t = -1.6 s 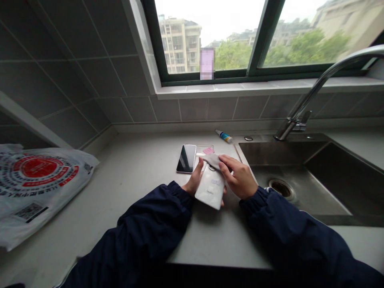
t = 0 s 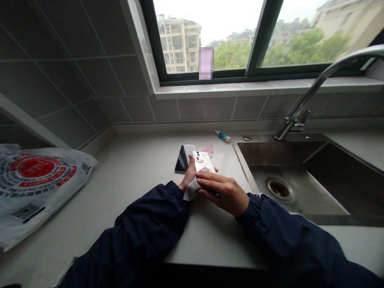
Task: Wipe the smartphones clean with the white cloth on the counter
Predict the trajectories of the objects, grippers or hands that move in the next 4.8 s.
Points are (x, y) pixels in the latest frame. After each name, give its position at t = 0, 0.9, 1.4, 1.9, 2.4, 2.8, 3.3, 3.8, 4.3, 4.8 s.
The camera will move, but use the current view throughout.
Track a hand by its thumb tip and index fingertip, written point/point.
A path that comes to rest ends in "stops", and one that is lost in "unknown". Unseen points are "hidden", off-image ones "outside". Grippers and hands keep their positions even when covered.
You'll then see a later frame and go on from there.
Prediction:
white-backed smartphone: (205, 166) (209, 155) (201, 155) (202, 158) (201, 159) (199, 159) (210, 168) (209, 170) stops
white cloth: (194, 186) (220, 159) (217, 169) (214, 173) (214, 176) (217, 173) (235, 151) (208, 162) (211, 159) (213, 160)
left hand: (190, 155)/(214, 164) (202, 160)/(202, 151) unknown
right hand: (202, 191)/(194, 182) (221, 161)/(219, 155) (214, 166)/(213, 169) (209, 170)/(211, 181) (209, 171)/(216, 184) (213, 166)/(216, 174) (235, 151)/(234, 147) (212, 172)/(210, 156) (213, 173)/(207, 169) (219, 162)/(217, 157)

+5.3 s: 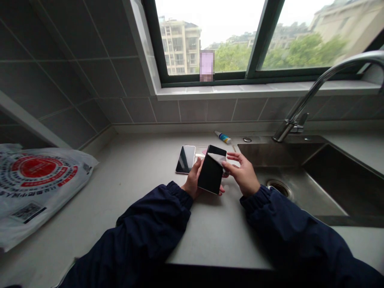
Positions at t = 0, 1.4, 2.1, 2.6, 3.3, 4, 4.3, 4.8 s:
white-backed smartphone: (212, 170) (213, 172) (212, 173) (213, 174) (209, 165) (204, 163) (206, 163) (211, 172)
white cloth: (218, 160) (229, 152) (212, 162) (219, 154) (201, 170) (200, 178) (210, 168) (222, 158)
left hand: (201, 158)/(223, 162) (203, 157)/(223, 161) (203, 157)/(220, 157) (208, 159)/(221, 156) (193, 156)/(214, 157) (187, 154)/(210, 153) (192, 154)/(211, 154) (203, 158)/(216, 156)
right hand: (221, 161)/(226, 154) (227, 157)/(229, 158) (216, 170)/(209, 163) (214, 170)/(217, 149) (205, 192)/(197, 170) (208, 190)/(197, 180) (206, 185)/(201, 167) (215, 168)/(215, 154)

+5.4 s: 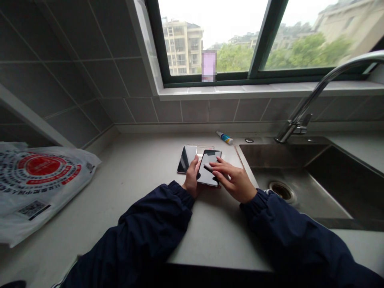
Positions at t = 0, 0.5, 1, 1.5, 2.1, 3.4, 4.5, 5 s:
white-backed smartphone: (209, 167) (208, 166) (209, 167) (208, 166) (206, 164) (208, 160) stops
white cloth: (215, 170) (212, 175) (219, 172) (228, 176) (226, 180) (228, 184) (230, 184) (227, 185)
left hand: (198, 155)/(214, 157) (197, 155)/(214, 156) (197, 156)/(215, 157) (196, 155)/(215, 158) (196, 155)/(214, 157) (212, 164)/(207, 160) (225, 176)/(222, 175) (223, 180)/(206, 184)
right hand: (214, 173)/(208, 169) (212, 178)/(207, 176) (218, 170)/(211, 168) (226, 162)/(225, 158) (213, 172)/(214, 165) (216, 169)/(215, 165) (221, 164)/(219, 163) (219, 164)/(216, 164)

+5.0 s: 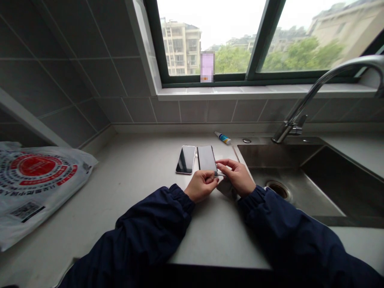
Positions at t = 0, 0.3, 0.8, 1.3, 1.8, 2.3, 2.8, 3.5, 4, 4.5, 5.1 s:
white cloth: (226, 185) (224, 186) (218, 182) (218, 181) (225, 187) (228, 187) (228, 184) (214, 175) (220, 171) (221, 176) (216, 178)
left hand: (222, 179)/(205, 183) (221, 173)/(203, 180) (217, 169)/(202, 170) (213, 174)/(202, 172) (220, 173)/(215, 171) (228, 184)/(222, 179) (227, 182)/(222, 181) (211, 163)/(207, 165) (209, 163)/(204, 161) (214, 166)/(211, 169) (207, 160)/(205, 165)
right hand: (218, 164)/(215, 164) (216, 166)/(214, 166) (210, 176)/(208, 171) (209, 176)/(207, 171) (217, 165)/(215, 163) (217, 163)/(216, 164) (221, 160)/(218, 162) (218, 164)/(212, 165) (220, 161)/(221, 165) (218, 164)/(219, 167) (211, 173)/(213, 175)

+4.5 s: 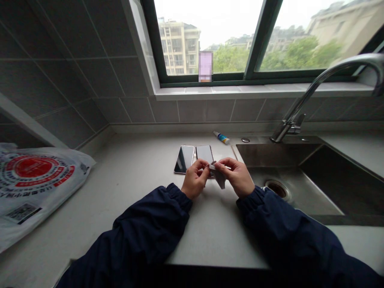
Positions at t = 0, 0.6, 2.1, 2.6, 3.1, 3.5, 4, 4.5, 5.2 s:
black smartphone with pale frame: (184, 159) (184, 159) (184, 159) (184, 159) (186, 157) (185, 155) (194, 155) (191, 159) (207, 178)
white cloth: (218, 175) (214, 178) (220, 181) (217, 180) (216, 177) (216, 178) (217, 177) (218, 173) (212, 158)
left hand: (212, 166)/(209, 169) (205, 160)/(203, 164) (212, 167)/(205, 163) (195, 158)/(193, 153) (191, 165)/(185, 149) (193, 162)/(179, 144) (192, 152)/(194, 150) (185, 149)/(195, 147) (198, 156)/(213, 156)
right hand: (215, 164)/(216, 167) (208, 173)/(211, 174) (213, 166)/(218, 171) (212, 170)/(214, 168) (215, 166)/(216, 165) (216, 165)/(220, 167) (216, 164)/(221, 167) (219, 161)/(221, 160) (210, 177)/(203, 160)

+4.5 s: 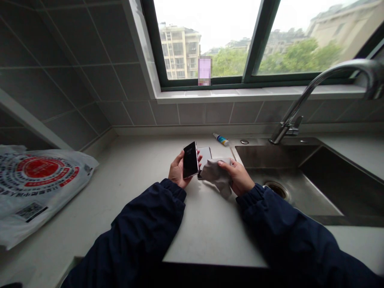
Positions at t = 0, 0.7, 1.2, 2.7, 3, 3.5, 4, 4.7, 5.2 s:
black smartphone with pale frame: (190, 160) (205, 178) (205, 178) (204, 177) (205, 175) (205, 181) (205, 180) (204, 179) (204, 171)
white cloth: (217, 174) (211, 159) (206, 166) (206, 168) (204, 168) (207, 165) (206, 165) (205, 166) (201, 167)
left hand: (185, 150)/(194, 149) (197, 158)/(212, 157) (198, 158)/(213, 157) (194, 158)/(210, 158) (192, 156)/(206, 156) (198, 159)/(215, 156) (197, 159)/(212, 155) (198, 159)/(211, 154) (188, 156)/(205, 154)
right hand: (217, 162)/(219, 161) (209, 178)/(202, 161) (204, 185)/(199, 163) (199, 197)/(195, 169) (199, 201)/(192, 173) (205, 179)/(204, 157) (206, 177)/(206, 156) (204, 182)/(204, 158) (198, 195)/(192, 171)

